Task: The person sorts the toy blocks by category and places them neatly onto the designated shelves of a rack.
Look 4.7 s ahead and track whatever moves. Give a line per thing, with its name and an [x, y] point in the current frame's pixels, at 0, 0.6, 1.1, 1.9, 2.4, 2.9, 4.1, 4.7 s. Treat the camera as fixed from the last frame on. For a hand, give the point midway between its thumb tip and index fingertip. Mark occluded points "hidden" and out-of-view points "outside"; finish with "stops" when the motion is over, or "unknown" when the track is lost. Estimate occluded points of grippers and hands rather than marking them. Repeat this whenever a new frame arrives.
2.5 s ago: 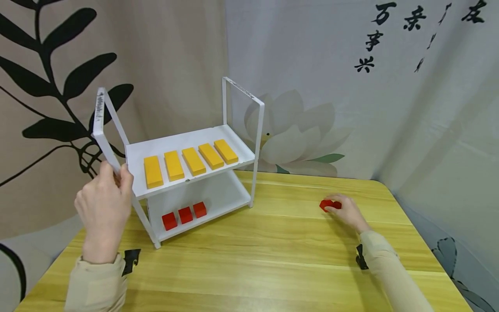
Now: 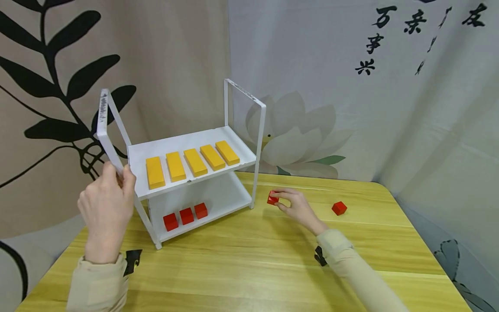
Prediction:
red cube block: [273, 198] [249, 201] [232, 201] [215, 206] stops
right hand: [268, 200] [245, 203] [228, 202] [211, 204] [210, 205] [215, 204] [307, 200] [333, 208]

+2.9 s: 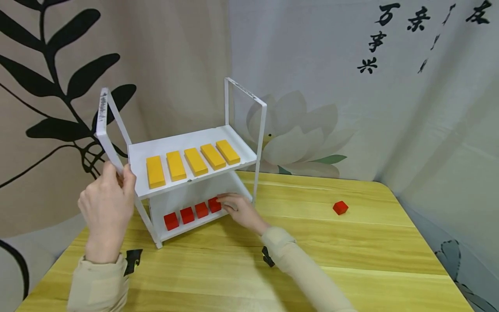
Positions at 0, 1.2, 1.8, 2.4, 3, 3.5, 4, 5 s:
red cube block: [340, 207] hidden [340, 208] [340, 208] [335, 207] [319, 200] [294, 195] [252, 198]
right hand: [215, 204] [308, 199] [334, 207] [335, 206] [331, 204] [315, 200] [290, 195] [248, 199]

